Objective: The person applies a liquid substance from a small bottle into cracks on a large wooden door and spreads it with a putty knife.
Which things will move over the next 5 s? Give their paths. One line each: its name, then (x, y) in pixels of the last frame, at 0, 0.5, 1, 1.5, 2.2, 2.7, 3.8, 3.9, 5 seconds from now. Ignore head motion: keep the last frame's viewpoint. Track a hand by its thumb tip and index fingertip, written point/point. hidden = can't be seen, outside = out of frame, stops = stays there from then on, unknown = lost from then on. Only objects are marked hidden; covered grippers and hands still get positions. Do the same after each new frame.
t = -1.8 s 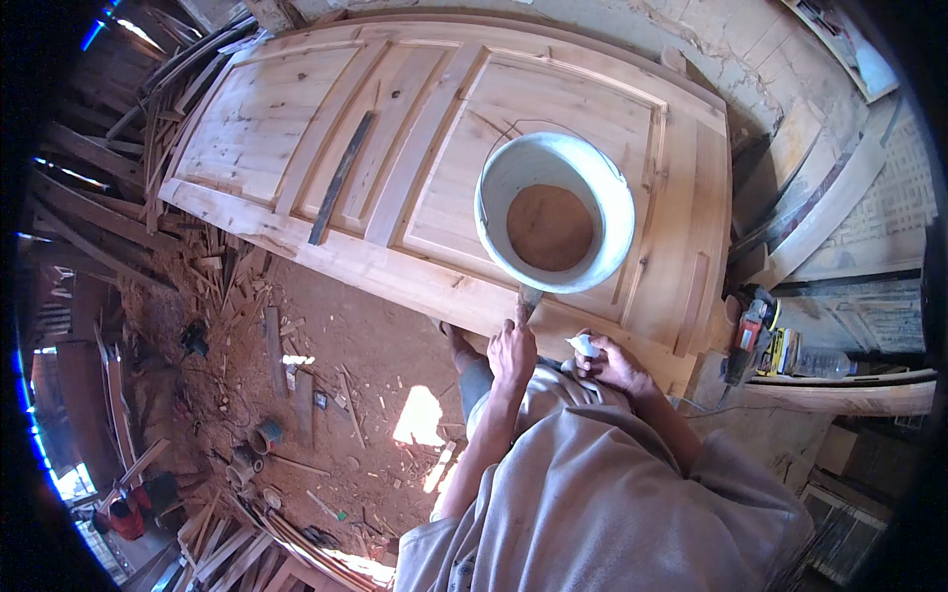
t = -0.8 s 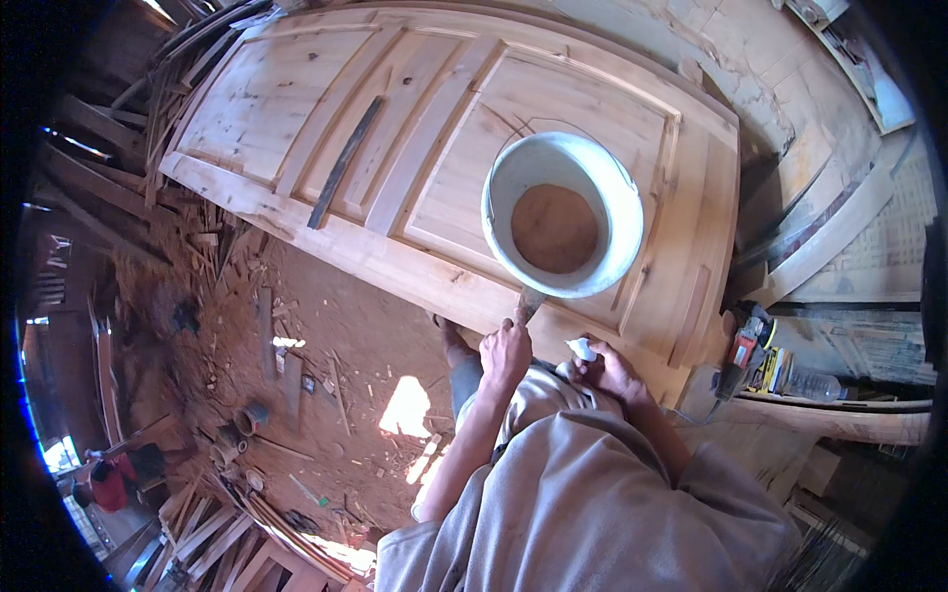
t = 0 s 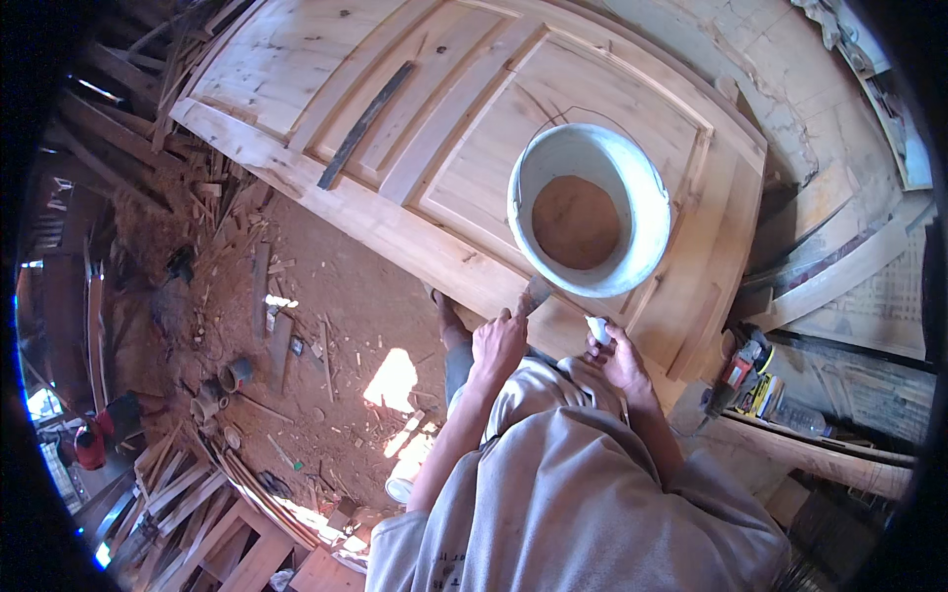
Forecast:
small white glue bottle: (598, 329) (596, 331) (595, 333) (602, 332) (601, 331) (601, 331) (569, 284) (568, 284) (592, 299)
metal putty knife: (532, 297) (529, 294) (531, 295) (533, 298) (536, 293) (539, 290) (404, 402) (402, 400) (391, 293)
left hand: (522, 324)/(517, 296) (517, 322)/(517, 294) (520, 324)/(517, 297) (527, 320)/(523, 292) (526, 322)/(523, 295) (530, 320)/(525, 291) (412, 415)/(408, 412) (409, 414)/(406, 411) (437, 319)/(443, 304)
right hand: (610, 324)/(595, 325) (605, 328)/(592, 329) (607, 329)/(591, 331) (612, 327)/(597, 326) (610, 326)/(595, 327) (612, 327)/(594, 327) (577, 286)/(574, 291) (576, 286)/(574, 291) (597, 294)/(591, 293)

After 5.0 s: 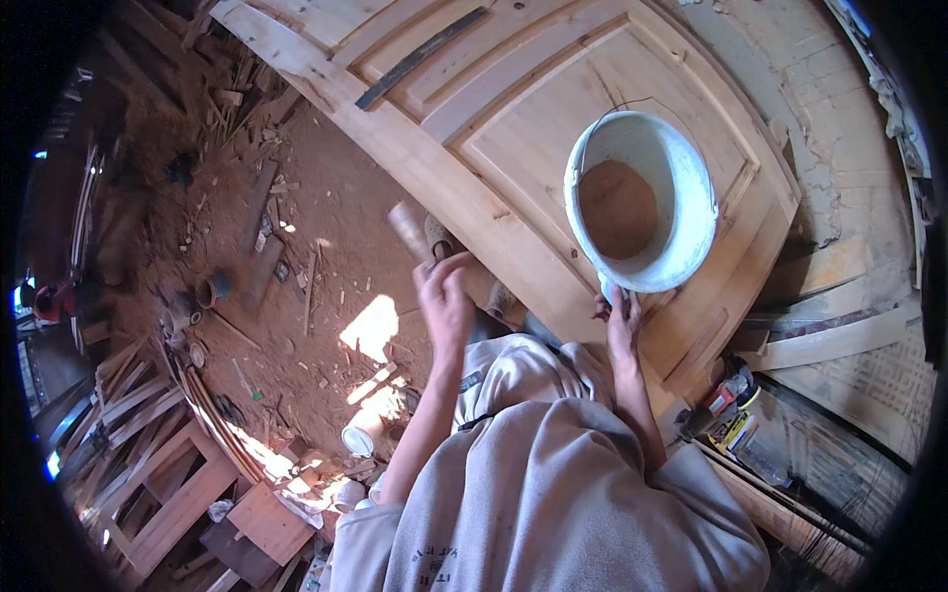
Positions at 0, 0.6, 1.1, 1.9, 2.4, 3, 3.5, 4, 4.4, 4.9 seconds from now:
pale plastic bucket with sawdust: (640, 201) (610, 183) (411, 196) (419, 201) (416, 203) (416, 203) (410, 203) (408, 198) (404, 185) (401, 188)
small white glue bottle: (609, 290) (634, 312) (661, 297) (646, 262) (630, 239) (641, 246) (674, 228) (671, 225) (693, 195) (702, 196)
left hand: (454, 272)/(463, 257) (549, 195)/(538, 200) (359, 259)/(348, 249) (364, 262)/(371, 265) (377, 273)/(377, 274) (375, 271)/(377, 273) (369, 272)/(362, 270) (374, 260)/(364, 269) (367, 247)/(357, 256) (304, 235)/(314, 235)
right hand: (616, 286)/(609, 284) (640, 313)/(628, 312) (670, 299)/(658, 291) (652, 262)/(646, 259) (631, 237)/(627, 242) (642, 242)/(638, 243) (683, 229)/(673, 226) (681, 225)/(669, 224) (699, 197)/(692, 195) (711, 198)/(700, 194)

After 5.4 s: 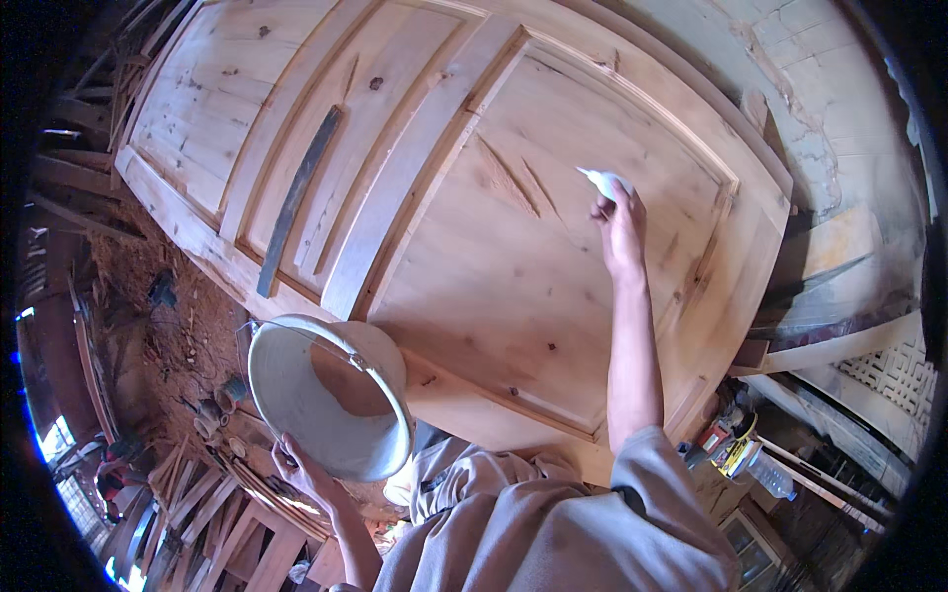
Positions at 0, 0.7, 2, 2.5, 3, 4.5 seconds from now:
pale plastic bucket with sawdust: (330, 395) (333, 399) (330, 391) (321, 388) (319, 385) (313, 380)
small white glue bottle: (607, 184) (561, 136) (625, 189) (678, 183) (667, 177) (706, 213)
right hand: (615, 183)/(605, 181) (555, 132)/(556, 139) (633, 186)/(624, 184) (687, 186)/(676, 183) (666, 171)/(663, 177) (710, 209)/(704, 211)

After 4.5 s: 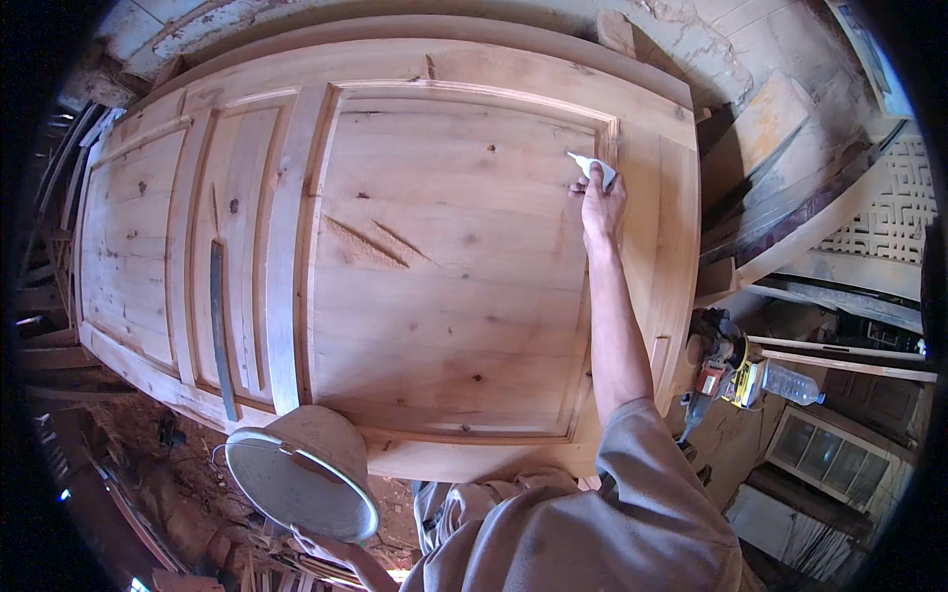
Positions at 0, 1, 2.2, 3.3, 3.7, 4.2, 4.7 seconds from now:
small white glue bottle: (594, 170) (594, 167) (599, 145) (651, 178) (699, 279) (724, 329) (720, 360)
left hand: (290, 526)/(294, 516) (292, 528)/(292, 515) (294, 529)/(295, 517) (292, 526)/(297, 514) (291, 522)/(291, 508) (298, 518)/(304, 506) (370, 527)/(373, 520)
right hand: (596, 165)/(592, 168) (596, 161)/(594, 166) (595, 144)/(601, 145) (659, 179)/(652, 180) (707, 281)/(698, 279) (730, 333)/(723, 333) (726, 360)/(720, 362)

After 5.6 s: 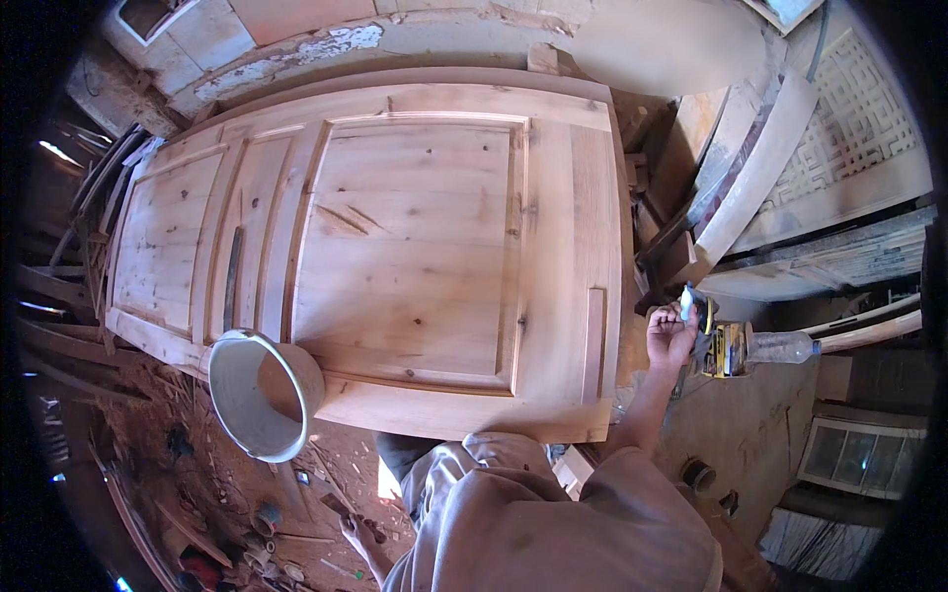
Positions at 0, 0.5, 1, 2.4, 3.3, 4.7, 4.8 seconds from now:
small white glue bottle: (686, 305) (689, 301) (690, 306) (564, 201) stops
metal putty knife: (332, 502) (331, 489) (332, 509) (324, 480) (328, 474) stops
left hand: (350, 513)/(353, 513) (343, 499)/(349, 502) (325, 498)/(343, 504) (325, 488)/(346, 499) (330, 485)/(349, 496) stops
right hand: (693, 305)/(684, 308) (697, 301)/(687, 306) (697, 307)/(687, 308) (560, 198)/(564, 202) stops

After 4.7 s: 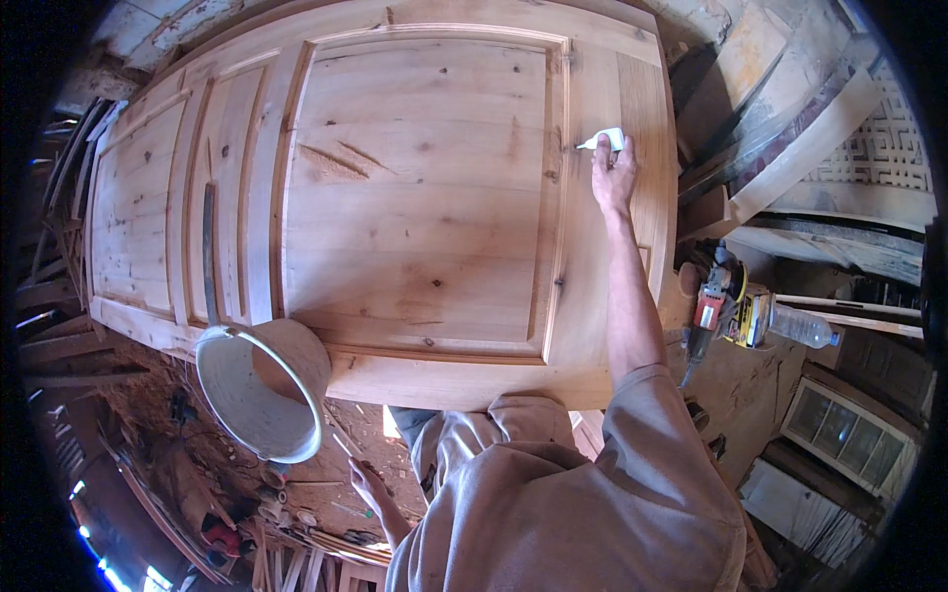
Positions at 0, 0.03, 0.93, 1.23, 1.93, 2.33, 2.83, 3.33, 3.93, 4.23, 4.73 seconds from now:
small white glue bottle: (606, 141) (606, 141) (612, 148) (611, 150) (613, 156) (620, 161) (619, 158) (624, 161) (634, 183) (658, 168) hidden
metal putty knife: (345, 447) (345, 447) (562, 186) (563, 175) (568, 171) (572, 172) (571, 174) (574, 169) (459, 305) (411, 355) (359, 415)
left hand: (348, 459)/(369, 467) (348, 459)/(370, 467) (558, 223)/(546, 224) (567, 203)/(554, 206) (570, 196)/(558, 200) (572, 198)/(559, 201) (571, 203)/(558, 201) (577, 195)/(565, 199) (467, 333)/(467, 336) (422, 382)/(430, 391) (378, 436)/(391, 441)
right hand: (602, 137)/(606, 144) (601, 137)/(606, 144) (608, 140)/(610, 147) (609, 142)/(610, 152) (610, 147)/(612, 155) (621, 153)/(619, 158) (621, 150)/(618, 156) (629, 154)/(623, 159) (645, 186)/(633, 170) (672, 162)/(665, 156) unknown

